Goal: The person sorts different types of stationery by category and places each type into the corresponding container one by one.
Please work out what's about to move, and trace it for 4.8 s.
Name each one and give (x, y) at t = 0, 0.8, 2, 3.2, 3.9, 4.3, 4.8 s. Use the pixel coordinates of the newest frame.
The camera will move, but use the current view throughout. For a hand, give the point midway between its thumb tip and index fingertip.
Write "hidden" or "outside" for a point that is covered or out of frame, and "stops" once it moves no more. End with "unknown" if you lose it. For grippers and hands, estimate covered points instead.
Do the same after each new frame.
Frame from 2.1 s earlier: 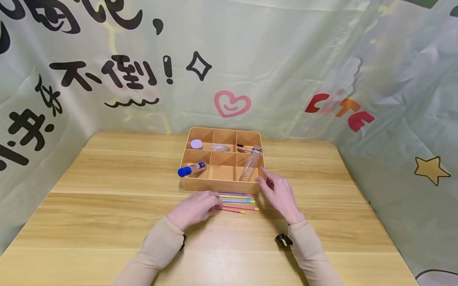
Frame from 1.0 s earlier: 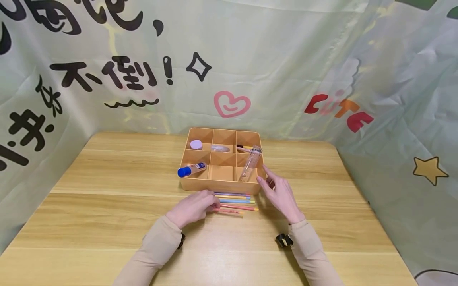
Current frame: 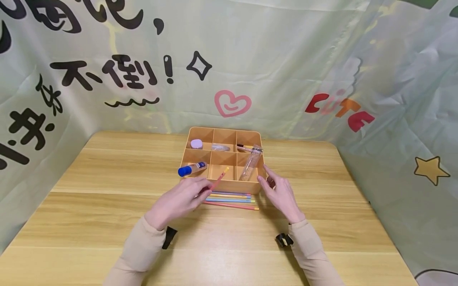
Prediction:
red pencil with yellow eraser: (215, 183) (213, 149) (229, 164) (225, 173) stops
left hand: (216, 193) (219, 153) (233, 165) (226, 191) (227, 202) (228, 205) (225, 208)

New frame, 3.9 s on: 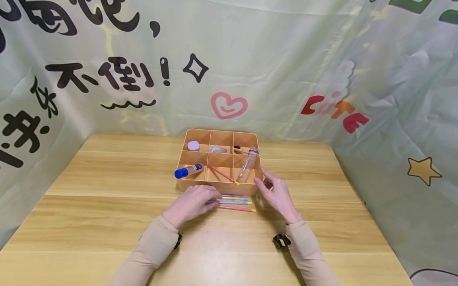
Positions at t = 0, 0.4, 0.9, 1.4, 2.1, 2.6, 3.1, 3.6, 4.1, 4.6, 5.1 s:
red pencil with yellow eraser: (227, 208) (227, 208) (227, 208) (227, 208) (227, 210) (226, 210) (221, 204) (219, 202) (220, 206) (210, 211) (210, 211)
light blue pencil: (225, 203) (225, 203) (225, 203) (225, 203) (224, 206) (221, 206) (218, 201) stops
left hand: (224, 204) (225, 206) (222, 210) (219, 211) (217, 210) (212, 208) (211, 208) (214, 208) (214, 209) (208, 210) (209, 212)

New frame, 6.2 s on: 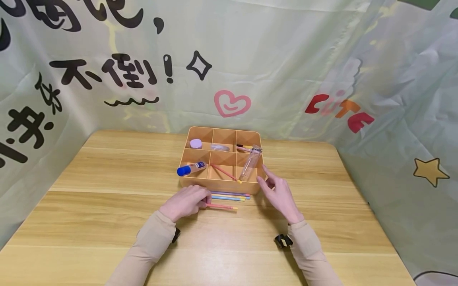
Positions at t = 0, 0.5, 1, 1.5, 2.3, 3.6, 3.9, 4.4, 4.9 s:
red pencil with yellow eraser: (210, 206) (209, 201) (211, 187) (206, 168) (204, 168) (215, 179) (215, 179) (226, 172) (226, 172)
left hand: (209, 206) (210, 203) (210, 192) (210, 176) (208, 173) (221, 182) (221, 182) (221, 180) (225, 198)

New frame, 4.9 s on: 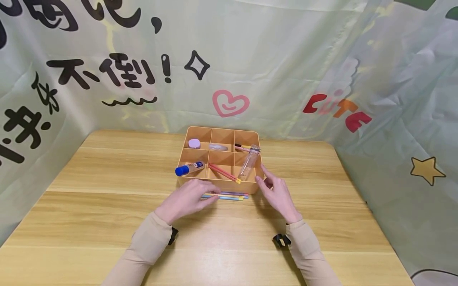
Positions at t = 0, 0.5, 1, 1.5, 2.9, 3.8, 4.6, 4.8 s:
light blue pencil: (219, 199) (219, 199) (219, 199) (219, 199) (210, 210) (209, 211) (208, 204) (207, 202)
left hand: (223, 197) (220, 200) (220, 203) (220, 203) (208, 208) (207, 211) (206, 205) (206, 202)

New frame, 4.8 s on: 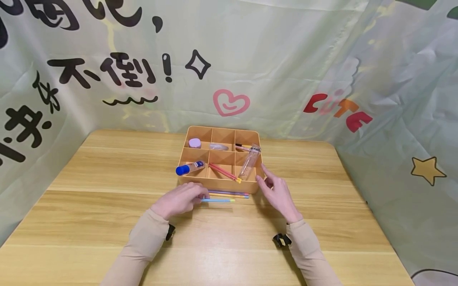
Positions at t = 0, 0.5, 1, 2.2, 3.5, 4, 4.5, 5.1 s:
light blue pencil: (208, 201) (210, 195) (213, 192) (209, 171) (207, 166) (215, 174) (219, 176) (224, 176)
left hand: (207, 201) (209, 198) (212, 196) (213, 178) (212, 172) (219, 176) (224, 179) (225, 175)

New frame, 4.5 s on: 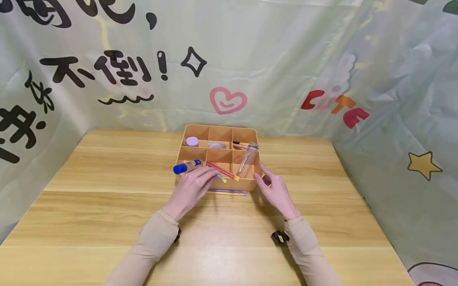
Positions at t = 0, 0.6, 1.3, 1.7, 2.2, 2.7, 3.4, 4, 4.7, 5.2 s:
yellow pencil with blue eraser: (219, 193) (219, 193) (219, 193) (219, 193) (219, 193) (224, 193) (219, 197) (209, 205) (205, 205) (204, 202)
left hand: (222, 177) (222, 173) (227, 196) (228, 199) (227, 202) (224, 203) (218, 205) (204, 203) stops

